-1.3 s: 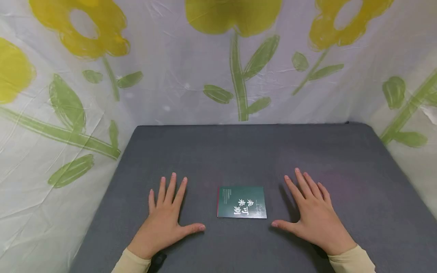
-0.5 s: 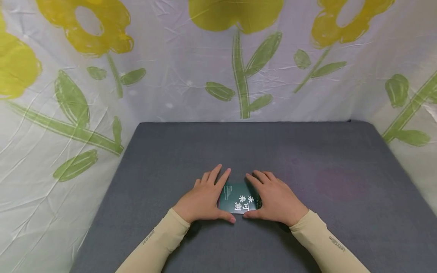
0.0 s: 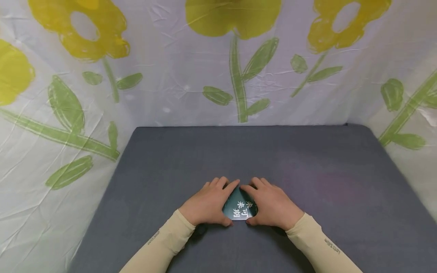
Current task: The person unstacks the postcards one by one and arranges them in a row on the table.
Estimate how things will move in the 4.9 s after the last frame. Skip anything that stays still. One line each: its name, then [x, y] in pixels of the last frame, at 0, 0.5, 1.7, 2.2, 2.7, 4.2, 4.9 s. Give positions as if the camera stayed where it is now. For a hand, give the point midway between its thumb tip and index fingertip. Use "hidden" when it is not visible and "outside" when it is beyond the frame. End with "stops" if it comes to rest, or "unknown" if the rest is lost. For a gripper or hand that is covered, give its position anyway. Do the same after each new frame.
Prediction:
green postcard with large white calligraphy: [240, 205] [239, 207] [216, 188] [188, 173] [182, 170] stops
left hand: [233, 201] [230, 204] [208, 186] [182, 172] [177, 168] [226, 203] [226, 205]
right hand: [240, 203] [239, 206] [217, 189] [191, 174] [186, 172] [241, 205] [241, 207]

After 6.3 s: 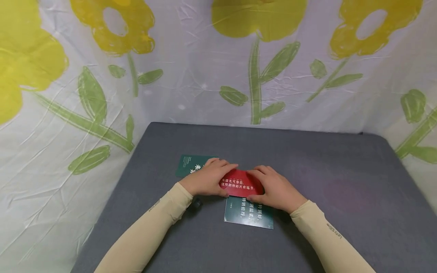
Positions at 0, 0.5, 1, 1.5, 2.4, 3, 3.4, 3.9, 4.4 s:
red postcard: [240, 184] [238, 173] [237, 171] [236, 170] [240, 170] stops
green postcard with three lines of text: [249, 212] [249, 212] [249, 212] [249, 212] [249, 212] [248, 209] [248, 209] [249, 209] [268, 190]
left hand: [230, 181] [228, 170] [227, 168] [226, 168] [237, 200] [236, 206] [236, 206] [238, 205] [255, 187]
right hand: [244, 186] [242, 174] [240, 172] [241, 171] [252, 203] [254, 209] [253, 210] [256, 209] [273, 190]

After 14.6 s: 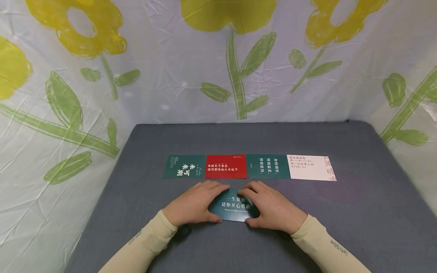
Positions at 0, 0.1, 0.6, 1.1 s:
green postcard with two lines of text: [234, 205] [234, 205] [249, 195] [293, 177]
left hand: [222, 203] [222, 203] [237, 193] [281, 175]
right hand: [237, 207] [237, 208] [250, 197] [294, 178]

